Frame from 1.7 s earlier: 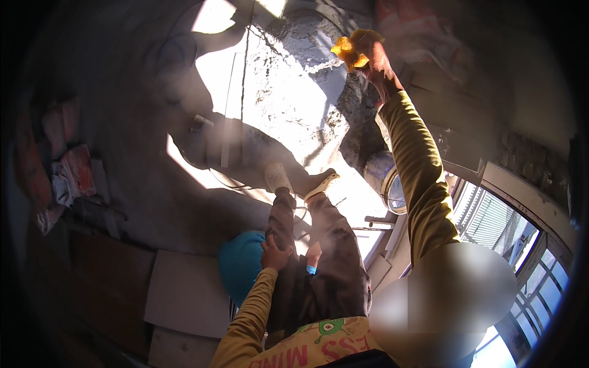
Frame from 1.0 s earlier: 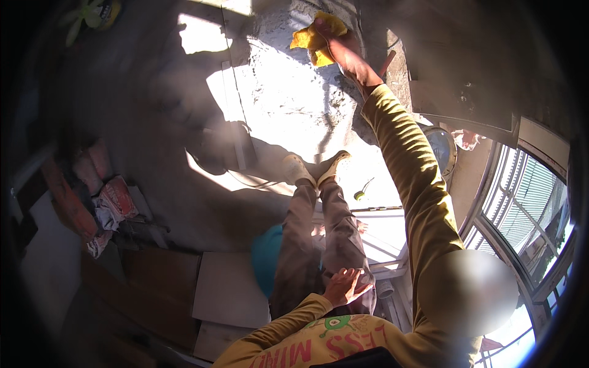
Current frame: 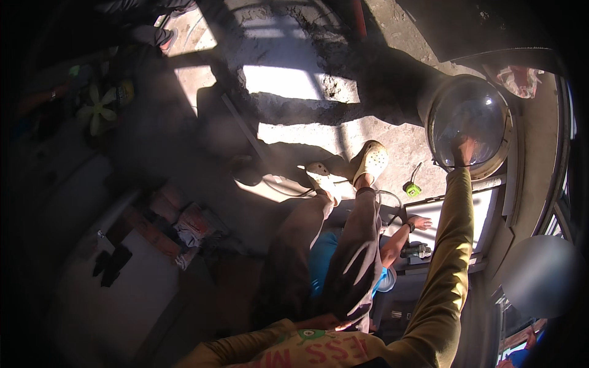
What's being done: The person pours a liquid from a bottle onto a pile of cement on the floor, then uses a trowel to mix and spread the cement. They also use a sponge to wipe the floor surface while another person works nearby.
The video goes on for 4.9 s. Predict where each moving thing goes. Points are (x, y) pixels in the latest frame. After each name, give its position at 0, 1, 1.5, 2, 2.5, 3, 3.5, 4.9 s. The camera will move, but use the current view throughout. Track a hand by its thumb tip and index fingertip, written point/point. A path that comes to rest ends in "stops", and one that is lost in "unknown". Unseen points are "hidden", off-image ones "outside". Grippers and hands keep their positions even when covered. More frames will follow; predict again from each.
yellow sponge: (468, 162) (321, 106) (221, 85) (242, 105) (254, 110) (284, 124) (270, 117) hidden
left hand: (348, 327)/(334, 338) (280, 185)/(283, 185) (279, 193)/(277, 186) (276, 182)/(280, 171) (283, 183)/(290, 170) (291, 182)/(297, 174) (285, 181)/(294, 174) (266, 201)/(263, 182)
right hand: (460, 138)/(464, 133) (341, 106)/(343, 102) (240, 51)/(245, 52) (257, 88)/(258, 82) (252, 81)/(262, 81) (260, 90)/(263, 83) (263, 93)/(266, 81) (412, 13)/(418, 6)

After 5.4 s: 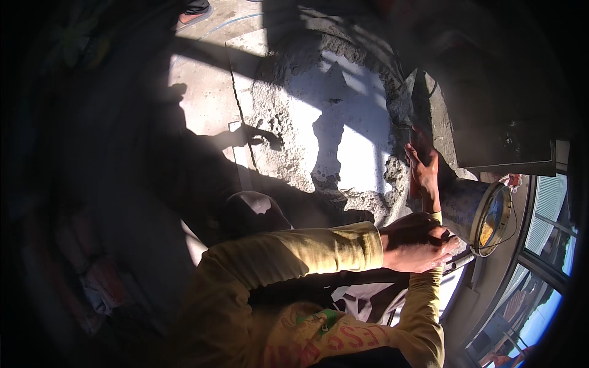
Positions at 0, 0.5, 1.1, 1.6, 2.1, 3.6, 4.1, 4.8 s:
trowel with red handle: (408, 118) (298, 83) (296, 96) (318, 108) (318, 100) (307, 87) (318, 113) (316, 129)
left hand: (434, 259)/(438, 246) (458, 157)/(452, 147) (431, 217)/(442, 188) (437, 225)/(451, 196) (426, 229)/(437, 212) (422, 243)/(439, 222) (434, 243)/(445, 223) (429, 248)/(436, 228)
right hand: (414, 142)/(417, 132) (306, 100)/(308, 107) (306, 105)/(308, 112) (324, 121)/(327, 127) (319, 110)/(317, 118) (306, 97)/(310, 104) (328, 144)/(325, 143) (331, 152)/(332, 144)

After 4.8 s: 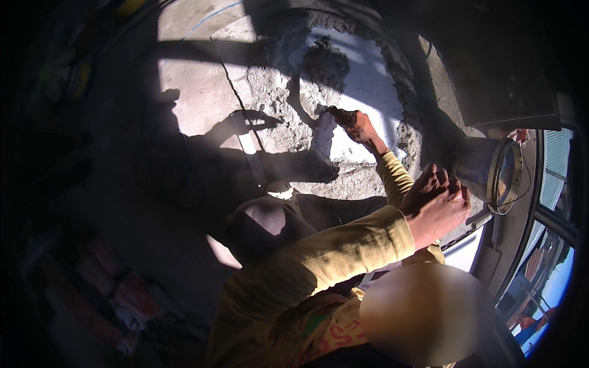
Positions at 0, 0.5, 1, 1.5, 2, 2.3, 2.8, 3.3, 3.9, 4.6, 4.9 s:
trowel with red handle: (319, 105) (304, 111) (334, 117) (333, 119) (338, 111) (334, 96) (334, 111) (310, 136) (340, 139) (337, 139) (344, 168)
left hand: (452, 210)/(456, 189) (452, 213)/(451, 193) (444, 207)/(453, 186) (440, 214)/(449, 194) (439, 213)/(449, 193) (443, 216)/(448, 194) (441, 213)/(446, 197) (439, 213)/(445, 194) (436, 218)/(446, 199) (435, 223)/(445, 204) (425, 224)/(436, 203)
right hand: (338, 126)/(337, 117) (327, 129)/(330, 121) (360, 155)/(360, 150) (361, 153)/(360, 150) (354, 128)/(352, 128) (343, 113)/(340, 116) (356, 135)/(349, 127) (344, 158)/(341, 147) (365, 162)/(357, 152) (372, 152)/(366, 142) (381, 176)/(373, 161)

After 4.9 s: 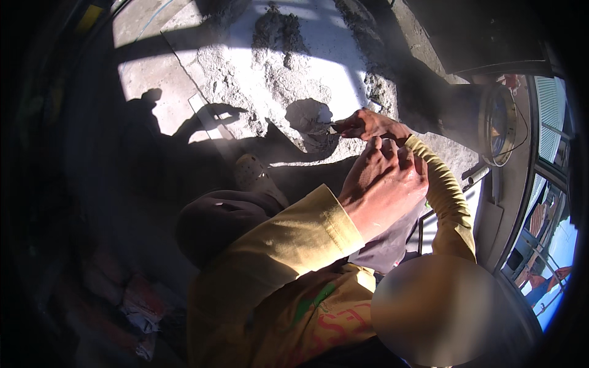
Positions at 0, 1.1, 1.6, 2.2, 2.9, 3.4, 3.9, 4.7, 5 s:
trowel with red handle: (313, 132) (336, 56) (343, 58) (386, 83) (336, 6) (221, 13) outside (251, 52) (298, 108)
left hand: (402, 184)/(413, 157) (286, 117)/(289, 129) (251, 255)/(244, 238) (153, 355)/(150, 337) unknown
right hand: (355, 135)/(344, 119) (330, 85)/(340, 78) (333, 101)/(347, 79) (365, 97)/(365, 98) outside/(288, 23) (198, 13)/(185, 20) outside/(177, 0) (230, 44)/(230, 53) (279, 93)/(282, 105)

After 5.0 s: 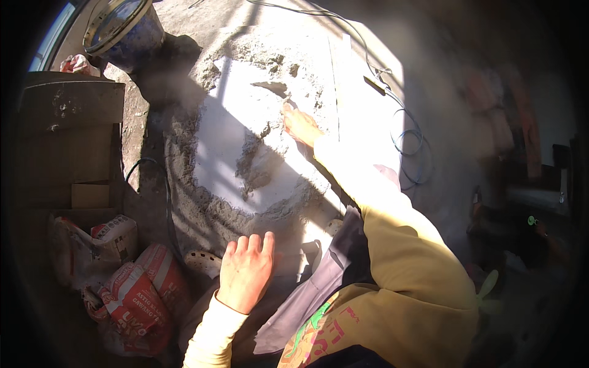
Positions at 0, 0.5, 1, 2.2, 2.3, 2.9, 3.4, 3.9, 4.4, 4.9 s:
trowel with red handle: (281, 96) (287, 105) (279, 92) (265, 124) (263, 120) (277, 83) (259, 65) (275, 62) (274, 114) (267, 114)
left hand: (278, 256)/(269, 238) (306, 268)/(297, 249) (297, 272)/(294, 251) (307, 271)/(297, 253) (307, 273)/(297, 253) (304, 278)/(296, 263) (302, 282)/(294, 263) (305, 283)/(293, 263) (309, 279)/(296, 257) (308, 271)/(298, 254)
right hand: (287, 115)/(289, 107) (300, 125)/(303, 120) (285, 113)/(288, 113) (281, 145)/(282, 136) (278, 136)/(281, 129) (283, 98)/(287, 93) (267, 86)/(271, 82) (282, 78)/(287, 75) (288, 138)/(289, 126) (285, 135)/(282, 120)

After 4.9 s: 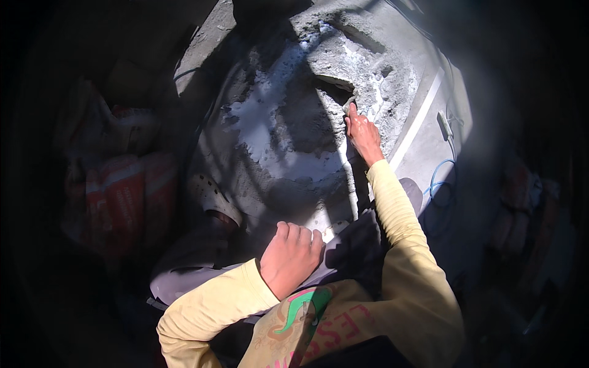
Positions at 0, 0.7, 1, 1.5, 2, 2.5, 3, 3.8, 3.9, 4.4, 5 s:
trowel with red handle: (343, 93) (329, 116) (326, 111) (275, 75) (287, 51) (298, 41) (328, 53) (344, 93) (340, 105) (373, 76) (352, 105)
right hand: (349, 121)/(353, 106) (347, 146)/(344, 134) (323, 129)/(325, 139) (284, 81)/(278, 91) (295, 61)/(287, 69) (304, 53)/(298, 61) (332, 65)/(328, 76) (350, 118)/(354, 110) (343, 130)/(347, 116) (369, 98)/(374, 98) (348, 113)/(352, 118)

